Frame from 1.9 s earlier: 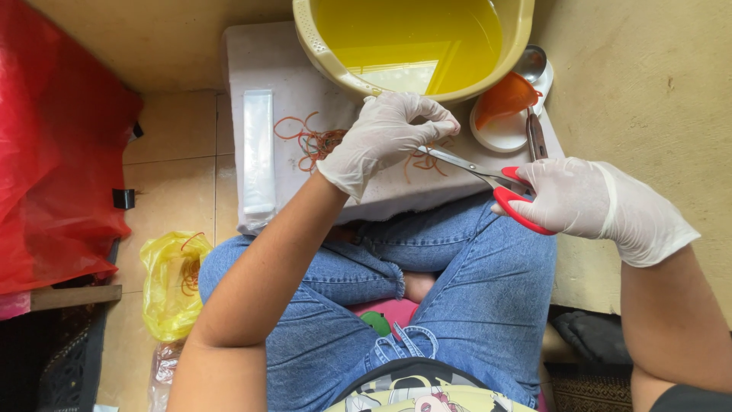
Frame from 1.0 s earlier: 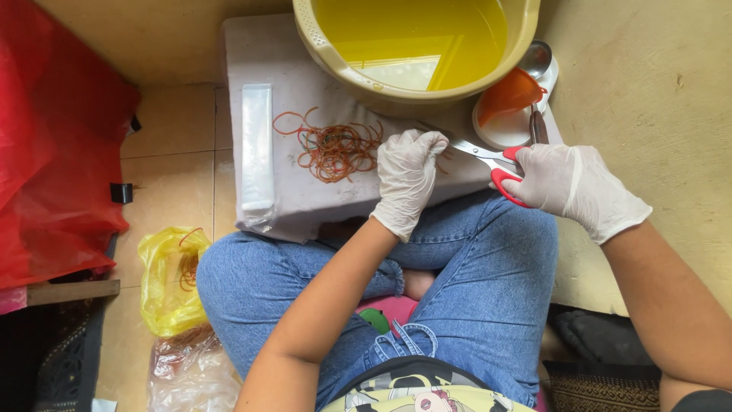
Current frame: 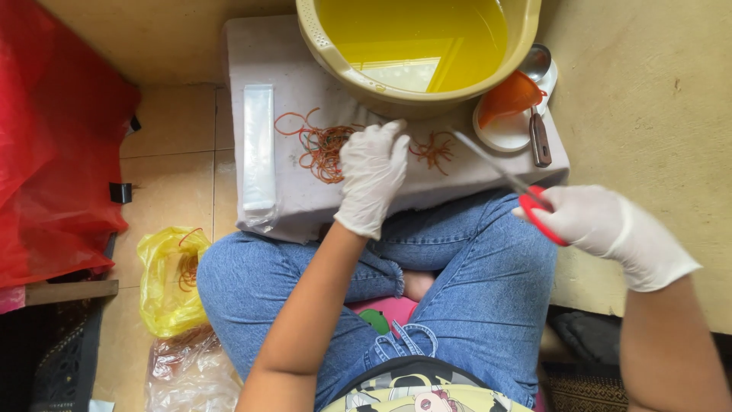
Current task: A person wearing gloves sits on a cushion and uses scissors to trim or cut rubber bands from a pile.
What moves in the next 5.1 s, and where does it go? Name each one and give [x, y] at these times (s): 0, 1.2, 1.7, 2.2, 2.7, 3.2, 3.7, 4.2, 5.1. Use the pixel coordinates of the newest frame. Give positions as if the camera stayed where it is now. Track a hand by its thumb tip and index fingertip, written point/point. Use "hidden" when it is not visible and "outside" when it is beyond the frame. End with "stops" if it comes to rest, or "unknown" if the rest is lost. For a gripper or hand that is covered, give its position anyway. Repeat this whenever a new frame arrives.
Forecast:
red-handled scissors: [515, 183] [426, 199] [437, 193] [439, 191] [410, 168] [383, 154] stops
small bunch of orange rubber bands: hidden hidden hidden hidden hidden hidden hidden [328, 171] [298, 177]
left hand: [406, 139]/[403, 123] [319, 170]/[315, 156] [376, 153]/[371, 138] [317, 119]/[323, 106] [287, 142]/[278, 119] [200, 172]/[229, 138] [155, 201]/[247, 154] [335, 178]/[335, 161] [306, 176]/[305, 168]
right hand: [517, 211]/[537, 228] [438, 224]/[452, 238] [454, 219]/[460, 231] [451, 214]/[461, 230] [434, 196]/[453, 203] [383, 164]/[387, 159] [305, 180]/[309, 176] [323, 179]/[333, 158] [376, 154]/[380, 152]

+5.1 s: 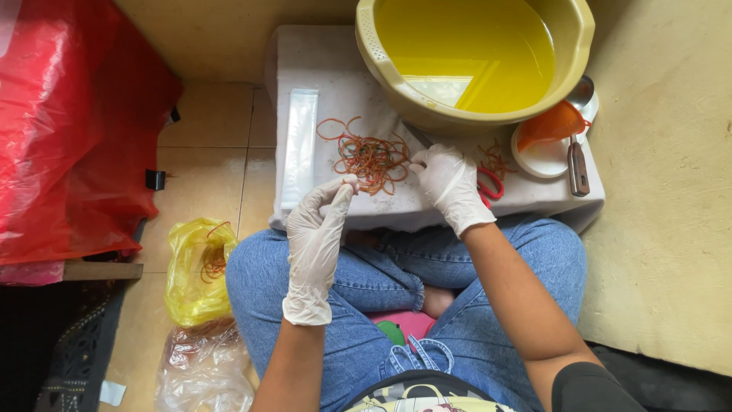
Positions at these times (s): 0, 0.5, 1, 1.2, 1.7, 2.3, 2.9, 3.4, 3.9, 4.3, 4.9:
small bunch of orange rubber bands: [349, 182] [377, 178] [396, 180] [396, 186] [401, 185] [318, 167] [307, 178] [359, 181] [328, 191] [324, 181] [382, 185]
left hand: [357, 182]/[356, 174] [374, 176]/[380, 166] [399, 185]/[402, 171] [395, 181]/[402, 175] [404, 186]/[408, 172] [317, 169]/[317, 148] [304, 181]/[307, 158] [364, 189]/[358, 163] [324, 178]/[327, 163] [336, 185]/[330, 164] [388, 190]/[384, 168]
right hand: [412, 167]/[416, 165] [425, 166]/[426, 162] [395, 200]/[396, 190] [396, 201]/[401, 189] [399, 200]/[399, 188] [469, 161]/[471, 159] [328, 142]/[330, 141] [362, 185]/[360, 174] [351, 158]/[353, 148] [363, 166]/[365, 162] [376, 196]/[385, 182]

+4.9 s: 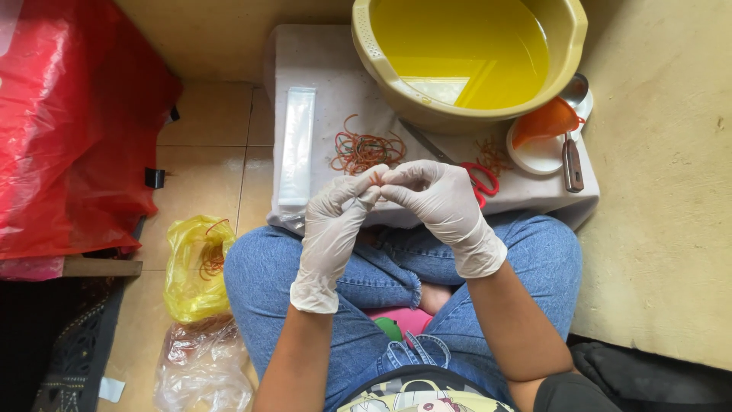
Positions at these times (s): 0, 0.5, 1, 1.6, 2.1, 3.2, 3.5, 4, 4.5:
red-handled scissors: [451, 161] [451, 161] [451, 161] [451, 161] [453, 163] [506, 187] [518, 206] [517, 204] [530, 204]
small bunch of orange rubber bands: [377, 180] [380, 182] [391, 178] [390, 181] [406, 176] [417, 142] [430, 145] [440, 151] [451, 149]
left hand: [382, 185]/[379, 163] [391, 185]/[387, 176] [380, 156]/[377, 144] [382, 161]/[377, 152] [414, 166]/[409, 156] [414, 143]/[416, 137] [425, 148]/[430, 141] [441, 150]/[444, 147] [452, 149]/[455, 144]
right hand: [371, 191]/[380, 177] [379, 201]/[374, 166] [406, 199]/[404, 204] [463, 191]/[463, 184] [461, 191]/[469, 170] [508, 214]/[519, 219] [516, 232]/[529, 202] [507, 219]/[532, 216] [514, 218]/[548, 226]

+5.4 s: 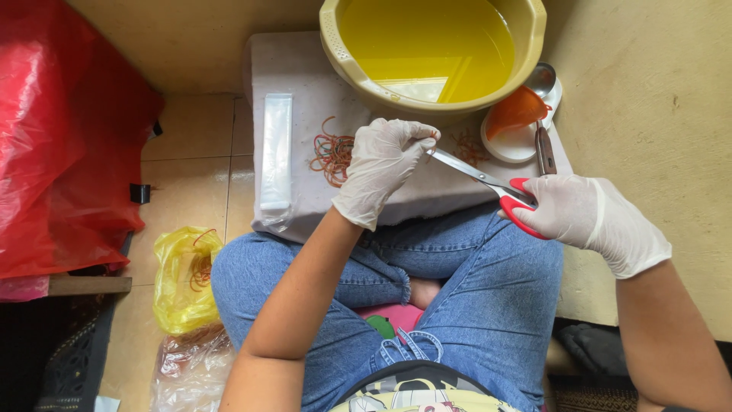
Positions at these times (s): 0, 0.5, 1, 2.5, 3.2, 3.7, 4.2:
red-handled scissors: [489, 181] [520, 175] [517, 174] [491, 201] [411, 175] [384, 152] [367, 155]
small bunch of orange rubber bands: [433, 138] [454, 144] [461, 150] [464, 153] hidden hidden hidden
left hand: [431, 143]/[436, 138] [449, 148]/[453, 139] [452, 150]/[454, 144] [383, 173]/[385, 157] [329, 192]/[326, 171] [306, 194]/[302, 174] [326, 191]/[325, 170]
right hand: [502, 202]/[525, 205] [530, 198]/[559, 204] [528, 194]/[565, 211] [503, 228]/[541, 246] [431, 201]/[455, 212] [404, 160]/[408, 158] [361, 156]/[362, 150]

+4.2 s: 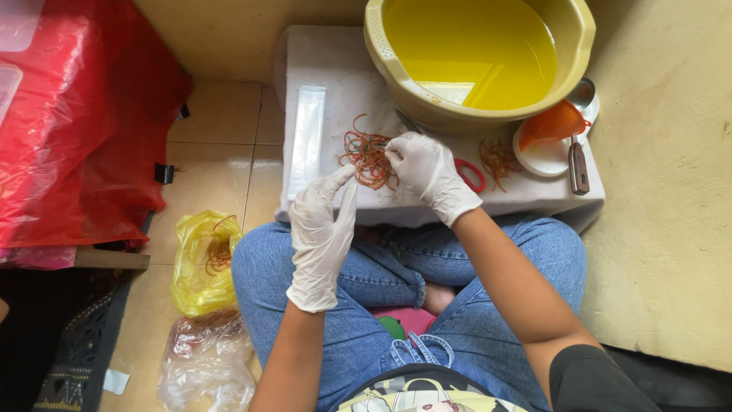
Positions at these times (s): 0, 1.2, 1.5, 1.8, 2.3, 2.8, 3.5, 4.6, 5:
orange rubber band: [385, 154] [397, 176] [424, 162] [491, 155] hidden hidden hidden hidden hidden
orange rubber band: hidden hidden hidden hidden hidden [391, 149] [421, 150] [457, 152] hidden
left hand: [356, 187]/[357, 165] [378, 188]/[377, 159] [413, 176]/[418, 165] [388, 178]/[392, 170] [362, 180]/[365, 166] [373, 181]/[370, 164] [357, 180]/[346, 154] [373, 183]/[365, 159] [315, 172]/[337, 152]
right hand: [387, 155]/[389, 149] [402, 175]/[402, 173] [426, 161]/[427, 157] [492, 145]/[497, 147] [407, 164]/[405, 158] [396, 153]/[395, 150] [427, 152]/[423, 148] [464, 153]/[464, 155] [437, 160]/[434, 161]

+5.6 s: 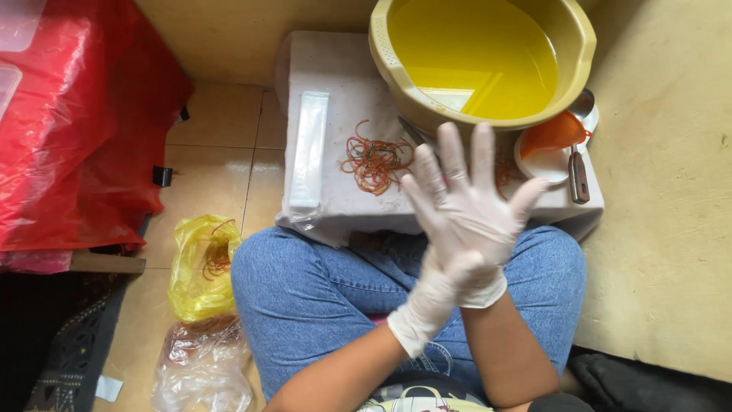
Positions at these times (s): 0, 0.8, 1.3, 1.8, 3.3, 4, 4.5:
red-handled scissors: [426, 151] [426, 151] [426, 151] [426, 151] [426, 151] [426, 151] [446, 166]
orange rubber band: hidden hidden hidden [412, 162] [409, 168] [433, 167] [386, 132]
left hand: [469, 245]/[458, 216] [537, 309]/[525, 301] [469, 251]/[473, 239] [385, 203]/[386, 190] [359, 193]/[360, 176] [426, 177]/[438, 167] [397, 148]/[406, 138]
right hand: [548, 179]/[484, 123] outside [449, 175]/[449, 172] [421, 151]/[421, 143] [416, 170]/[421, 166] [441, 158]/[432, 155] [448, 196]/[462, 178]

